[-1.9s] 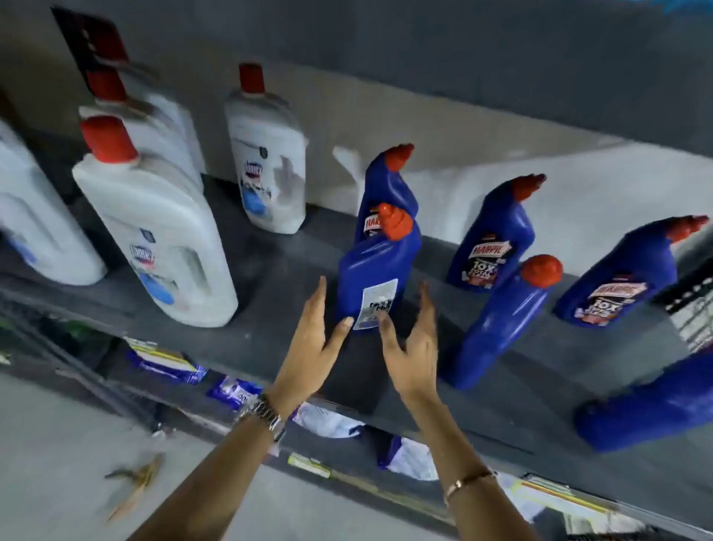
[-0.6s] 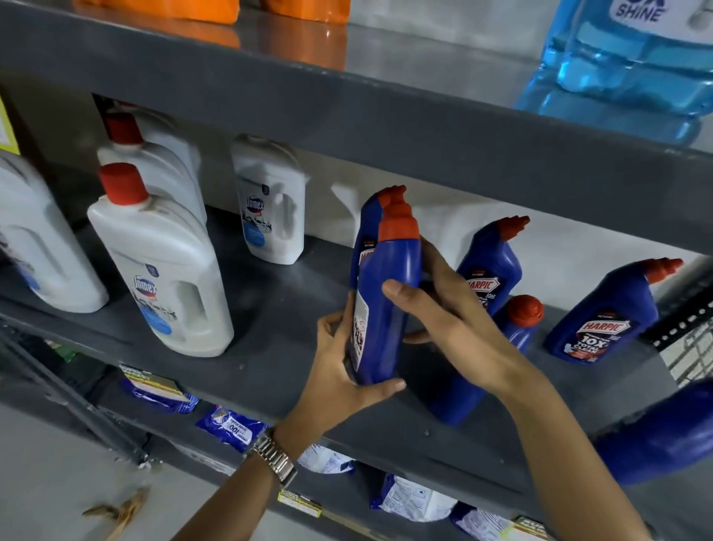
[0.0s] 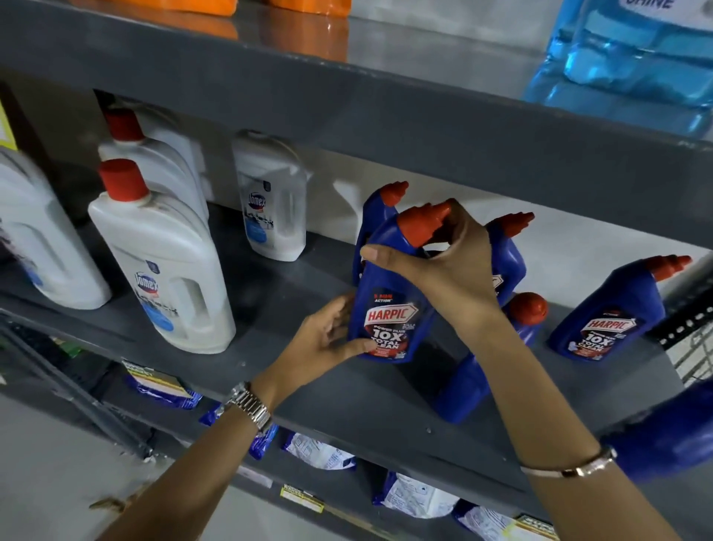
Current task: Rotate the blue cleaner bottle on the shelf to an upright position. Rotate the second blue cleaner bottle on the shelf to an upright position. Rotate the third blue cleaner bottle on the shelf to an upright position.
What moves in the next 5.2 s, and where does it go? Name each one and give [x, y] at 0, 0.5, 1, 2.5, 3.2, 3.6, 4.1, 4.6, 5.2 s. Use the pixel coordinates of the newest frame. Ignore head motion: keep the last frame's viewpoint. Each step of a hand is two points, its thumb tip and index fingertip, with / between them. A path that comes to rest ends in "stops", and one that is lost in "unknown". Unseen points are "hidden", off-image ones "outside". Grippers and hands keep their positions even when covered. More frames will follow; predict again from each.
blue Harpic bottle with red cap: [396, 292] [371, 324] stops
blue Harpic bottle with red cap: [472, 374] [472, 374] [472, 374] [564, 323] [552, 336] [532, 342] [517, 366] [505, 372] [506, 369]
blue Harpic bottle with red cap: [665, 435] [665, 435] [665, 435] [665, 435] [665, 435] [665, 435] [665, 435] [665, 435] outside
left hand: [377, 343]/[373, 297] [350, 361]/[349, 317] [354, 372]/[331, 333] [534, 382]/[469, 306] [520, 394]/[500, 345] [494, 389]/[494, 347] [475, 398]/[478, 347] [474, 408]/[471, 354] [662, 502]/[619, 433]
right hand: [364, 247]/[408, 223] [343, 288]/[382, 265] [436, 338]/[475, 311] [572, 259]/[587, 246] [567, 325]/[582, 274] [512, 327]/[560, 280] [505, 332]/[558, 301] [501, 349]/[553, 317] outside

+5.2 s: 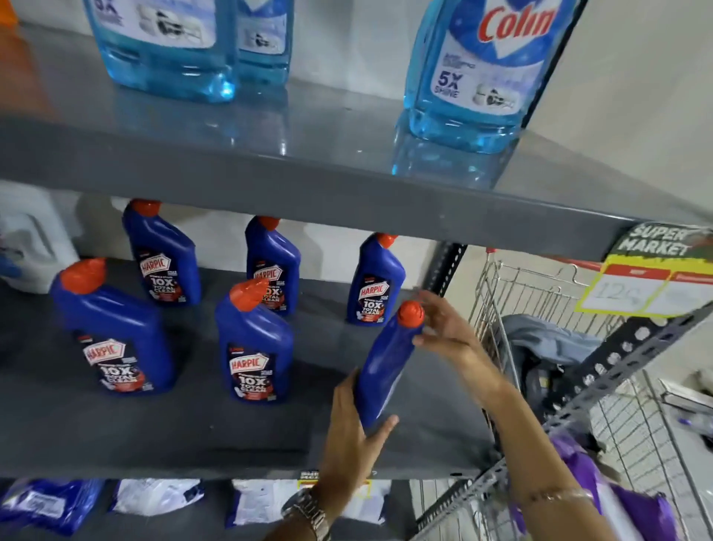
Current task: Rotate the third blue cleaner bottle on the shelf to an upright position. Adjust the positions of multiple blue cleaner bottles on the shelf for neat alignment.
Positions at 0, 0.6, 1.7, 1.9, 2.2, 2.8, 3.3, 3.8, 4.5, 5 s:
blue Harpic bottle with red cap: [115, 332] [115, 332] [115, 332] [115, 332] [115, 332] [115, 332] [115, 332] [115, 332] [92, 360] [88, 358]
blue Harpic bottle with red cap: [385, 366] [421, 319] [408, 327] [409, 340] [405, 353] [398, 365] stops
left hand: [394, 417]/[365, 373] [380, 349]/[361, 311] [399, 381]/[388, 341] [395, 381]/[382, 339] [385, 393]/[377, 351] [380, 403]/[370, 365] [349, 394]/[341, 363] [110, 381]/[75, 354] [77, 391]/[43, 364] [73, 392]/[41, 364]
right hand: [412, 348]/[407, 297] [417, 284]/[430, 255] [415, 317]/[416, 285] [397, 314]/[422, 290] [397, 324]/[424, 305] [389, 339]/[412, 318] [418, 334]/[456, 318] [130, 379]/[175, 341] [119, 391]/[150, 367] [116, 393]/[141, 363]

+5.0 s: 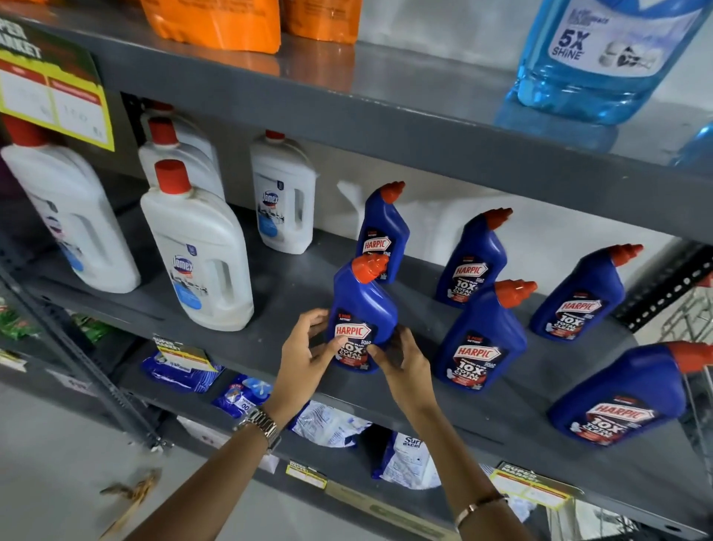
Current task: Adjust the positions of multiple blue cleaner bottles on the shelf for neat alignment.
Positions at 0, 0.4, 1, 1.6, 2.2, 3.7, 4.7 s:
blue Harpic bottle with red cap: [481, 339] [481, 339] [481, 339] [482, 336] [484, 356] stops
left hand: [343, 338]/[332, 312] [363, 375]/[331, 340] [341, 339]/[325, 311] [458, 354]/[443, 329] [458, 377]/[453, 359] [587, 413]/[572, 403] [594, 426]/[574, 411]
right hand: [369, 347]/[381, 327] [426, 386]/[436, 367] [381, 343]/[387, 325] [491, 376]/[501, 350] [495, 400]/[505, 372] [626, 440]/[637, 414] [630, 450]/[642, 423]

